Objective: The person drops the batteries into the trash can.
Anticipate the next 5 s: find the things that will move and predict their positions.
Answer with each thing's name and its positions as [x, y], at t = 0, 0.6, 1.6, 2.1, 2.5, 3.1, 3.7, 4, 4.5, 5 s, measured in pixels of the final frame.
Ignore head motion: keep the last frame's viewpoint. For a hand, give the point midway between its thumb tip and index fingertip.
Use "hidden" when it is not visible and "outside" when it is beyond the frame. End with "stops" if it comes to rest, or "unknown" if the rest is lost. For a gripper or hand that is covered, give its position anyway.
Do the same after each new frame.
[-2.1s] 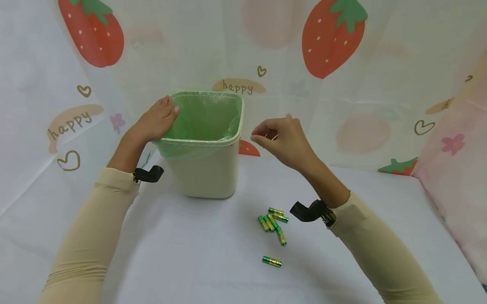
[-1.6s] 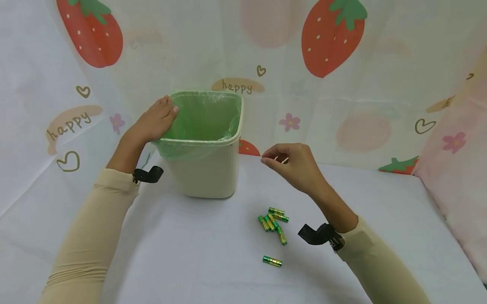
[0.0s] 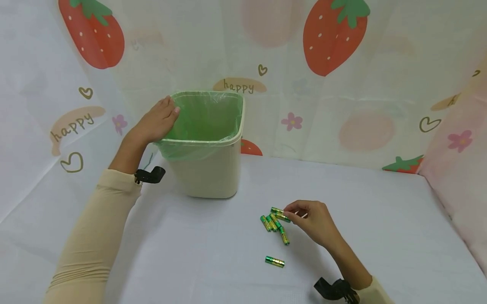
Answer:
green and gold battery: [285, 236] [285, 236] [285, 236] [284, 238] [285, 238] [289, 236] [287, 232] [287, 229] [285, 224] [281, 217]
right hand: [278, 210] [278, 219] [279, 229] [279, 231] [279, 233] [282, 231] [281, 224] [281, 223] [278, 219] [276, 214]

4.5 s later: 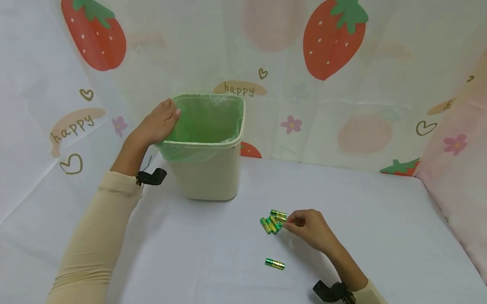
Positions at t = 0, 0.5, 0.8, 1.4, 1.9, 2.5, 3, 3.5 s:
green and gold battery: [286, 225] [283, 218] [283, 209] [279, 181] [272, 157] [256, 130] [233, 119] [222, 120]
right hand: [279, 222] [277, 216] [276, 206] [271, 182] [267, 158] [251, 131] [231, 120] [218, 119]

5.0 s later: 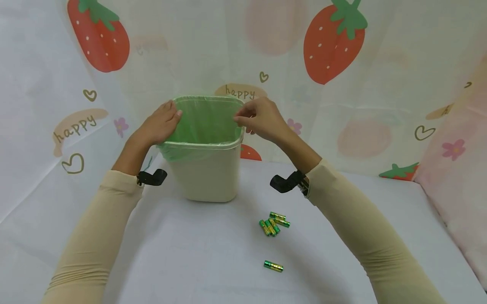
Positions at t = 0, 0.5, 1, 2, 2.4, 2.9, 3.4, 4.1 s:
right hand: [233, 123] [245, 138] [256, 165] [271, 219] [273, 237] [270, 252] [271, 259] [273, 258]

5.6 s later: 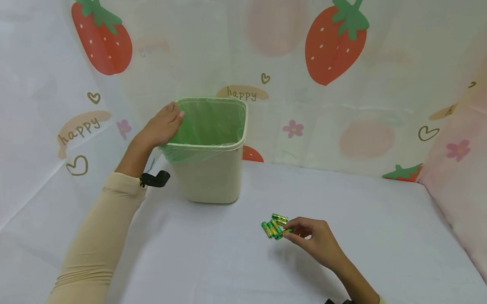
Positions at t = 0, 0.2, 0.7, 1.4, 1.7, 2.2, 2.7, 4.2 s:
green and gold battery: [283, 234] [282, 226] [279, 208] [270, 180] [263, 166] [247, 146] [234, 125] hidden
right hand: [277, 227] [277, 220] [275, 204] [267, 177] [261, 164] [246, 145] [233, 125] [218, 119]

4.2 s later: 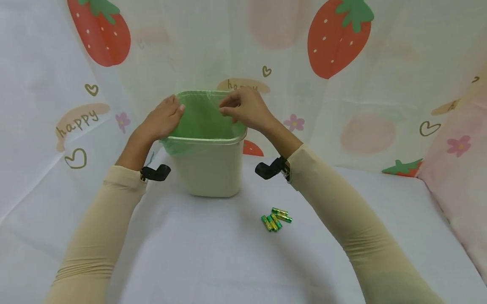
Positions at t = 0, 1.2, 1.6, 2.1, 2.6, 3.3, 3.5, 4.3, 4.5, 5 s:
right hand: [219, 113] [250, 139] [261, 155] [267, 175] [275, 191] [284, 209] [284, 212] [285, 217] stops

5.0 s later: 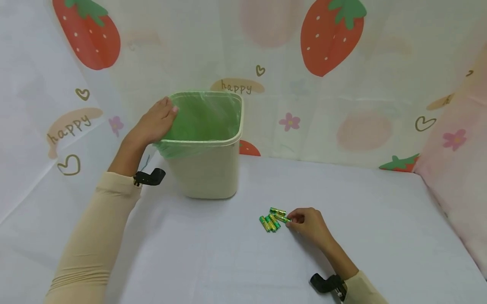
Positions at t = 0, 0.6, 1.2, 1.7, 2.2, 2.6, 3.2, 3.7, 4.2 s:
green and gold battery: [282, 218] [285, 215] [286, 214] [288, 207] [283, 187] [275, 163] [253, 129] [232, 112] hidden
right hand: [281, 218] [284, 215] [285, 209] [288, 201] [285, 180] [279, 157] [259, 123] [237, 108] unknown

